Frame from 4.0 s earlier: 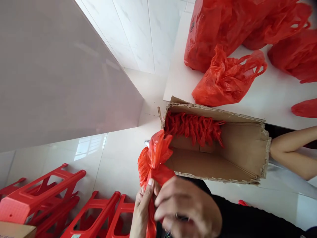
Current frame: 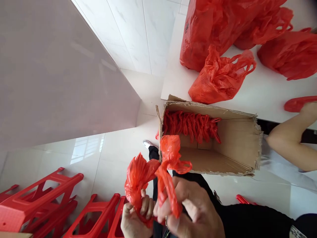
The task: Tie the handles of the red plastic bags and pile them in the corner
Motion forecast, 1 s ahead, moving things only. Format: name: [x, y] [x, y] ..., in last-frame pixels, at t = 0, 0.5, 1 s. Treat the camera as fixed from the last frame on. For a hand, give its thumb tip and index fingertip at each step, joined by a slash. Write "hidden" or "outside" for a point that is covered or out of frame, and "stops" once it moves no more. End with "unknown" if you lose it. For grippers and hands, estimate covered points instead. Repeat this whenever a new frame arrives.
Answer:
small knotted red plastic bag: [170, 161] [132, 174] hidden
right hand: [168, 225]/[163, 225] outside outside

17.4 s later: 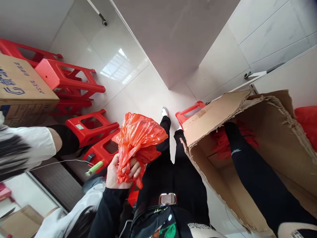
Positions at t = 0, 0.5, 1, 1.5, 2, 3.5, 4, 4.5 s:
bunch of knotted red plastic bags: [138, 142] [141, 142] [152, 142] [143, 143] [165, 155] [137, 140] [150, 141] [166, 143]
small knotted red plastic bag: hidden hidden hidden outside [178, 138] hidden hidden hidden
left hand: [128, 152]/[130, 159] [134, 155]/[132, 163] [149, 153]/[148, 157] [147, 156]/[138, 163] [168, 168]/[167, 183] [136, 152]/[136, 152] unknown

